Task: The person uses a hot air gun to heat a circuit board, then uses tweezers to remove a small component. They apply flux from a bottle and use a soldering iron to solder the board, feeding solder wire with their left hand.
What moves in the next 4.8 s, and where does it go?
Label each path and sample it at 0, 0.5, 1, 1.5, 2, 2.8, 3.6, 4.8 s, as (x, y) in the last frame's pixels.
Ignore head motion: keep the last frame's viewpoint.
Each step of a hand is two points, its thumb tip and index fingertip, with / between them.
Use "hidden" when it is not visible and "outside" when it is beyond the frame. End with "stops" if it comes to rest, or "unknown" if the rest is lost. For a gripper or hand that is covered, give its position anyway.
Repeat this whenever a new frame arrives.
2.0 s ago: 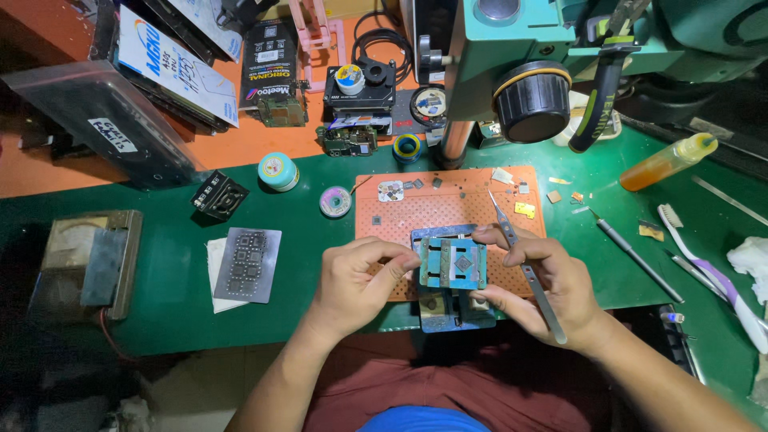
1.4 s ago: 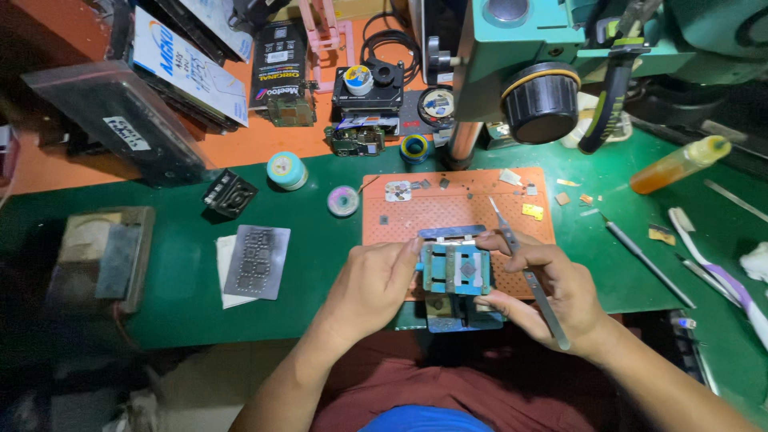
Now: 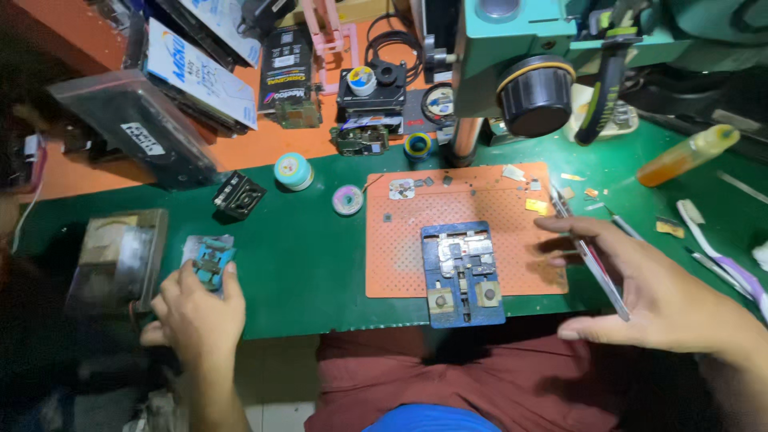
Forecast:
metal tweezers: (592, 258) (651, 212) (656, 242) stops
amber flux bottle: (686, 156) (686, 156) (673, 150) (539, 236) (515, 227) (493, 224) stops
left hand: (229, 272)/(188, 267) (348, 238)/(374, 214) (402, 175)/(405, 138) (396, 174)/(397, 143) (395, 174)/(396, 141) (402, 177)/(403, 141) (406, 178)/(404, 138) (398, 175)/(395, 136)
right hand: (563, 334)/(545, 226) (660, 251)/(646, 246) (654, 161)/(683, 160) (556, 255)/(535, 197) (516, 256)/(512, 228) (484, 232)/(482, 214) (482, 231)/(480, 218) (481, 237)/(480, 227)

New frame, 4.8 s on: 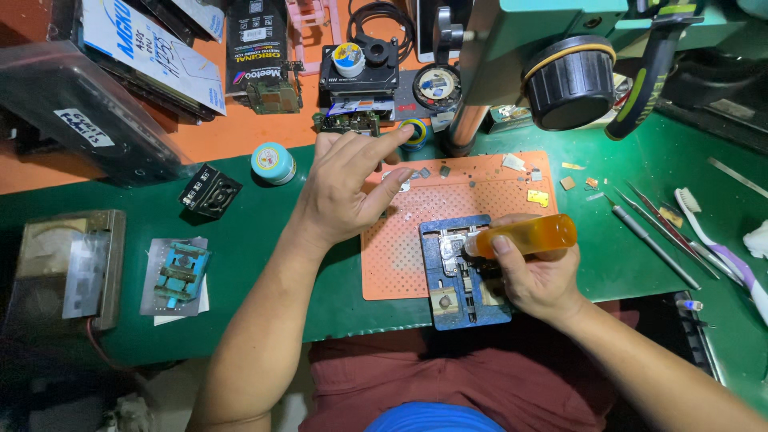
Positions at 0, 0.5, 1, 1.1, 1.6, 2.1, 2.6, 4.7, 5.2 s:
amber flux bottle: (524, 236) (527, 232) (526, 236) (525, 236) (690, 248) (740, 131) (700, 152) (694, 157) (694, 157)
blue and yellow solder wire spool: (414, 133) (414, 133) (414, 133) (414, 133) (414, 133) (414, 133) (414, 133) (385, 209) (376, 197)
left hand: (411, 171)/(410, 127) (410, 171)/(409, 127) (409, 169)/(408, 126) (409, 169)/(407, 127) (401, 164)/(400, 128) (310, 120)/(302, 87) (376, 156)/(375, 128) (413, 205)/(417, 188) (411, 192)/(412, 197)
right hand: (496, 236)/(494, 225) (499, 230)/(498, 218) (497, 236)/(495, 225) (497, 236)/(497, 225) (638, 239)/(686, 201) (730, 142)/(746, 125) (683, 158)/(734, 167) unknown

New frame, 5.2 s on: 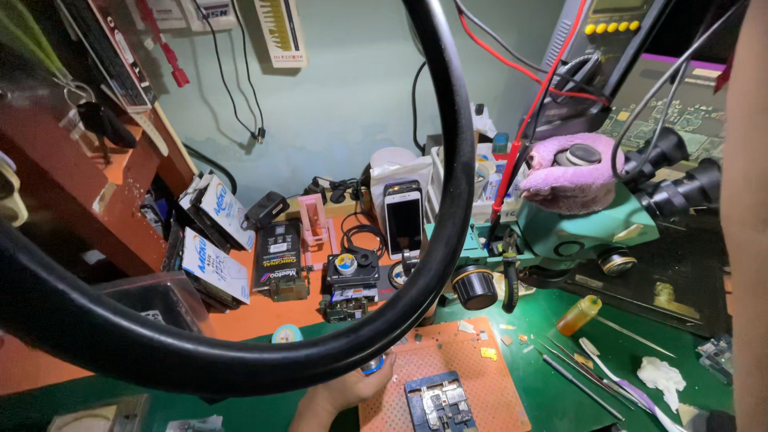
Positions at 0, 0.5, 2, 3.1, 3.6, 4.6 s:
blue and yellow solder wire spool: (372, 365) (377, 362) (405, 398) (404, 396) (405, 396) (400, 391)
left hand: (397, 359)/(398, 362) (401, 363)/(395, 355) (422, 406)/(411, 404) (421, 404)/(409, 404) (420, 403)/(408, 404) (416, 397)/(407, 396)

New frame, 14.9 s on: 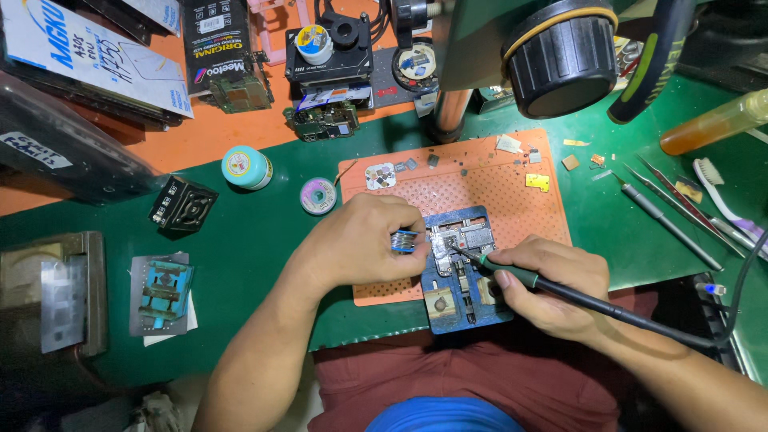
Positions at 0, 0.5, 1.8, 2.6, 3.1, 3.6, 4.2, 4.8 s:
blue and yellow solder wire spool: (403, 241) (400, 240) (399, 239) (397, 239) (382, 221) (325, 247) (315, 244) (315, 244)
black and green soldering iron: (553, 287) (553, 287) (550, 287) (552, 284) (591, 280) (595, 280) (704, 235) (616, 284)
dark blue holder with circuit board: (466, 270) (466, 270) (466, 270) (466, 270) (466, 270) (466, 270) (462, 276) (470, 248)
left hand: (429, 248)/(412, 247) (426, 247)/(411, 245) (424, 244)/(412, 243) (423, 243)/(408, 243) (410, 237)/(401, 217) (341, 263)/(340, 225) (415, 283)/(491, 249) (469, 300)/(457, 204)
right hand: (496, 273)/(494, 261) (498, 273)/(494, 261) (491, 271)/(487, 258) (495, 268)/(493, 256) (547, 262)/(541, 242) (550, 257)/(542, 237) (676, 213)/(669, 190) (564, 265)/(574, 243)

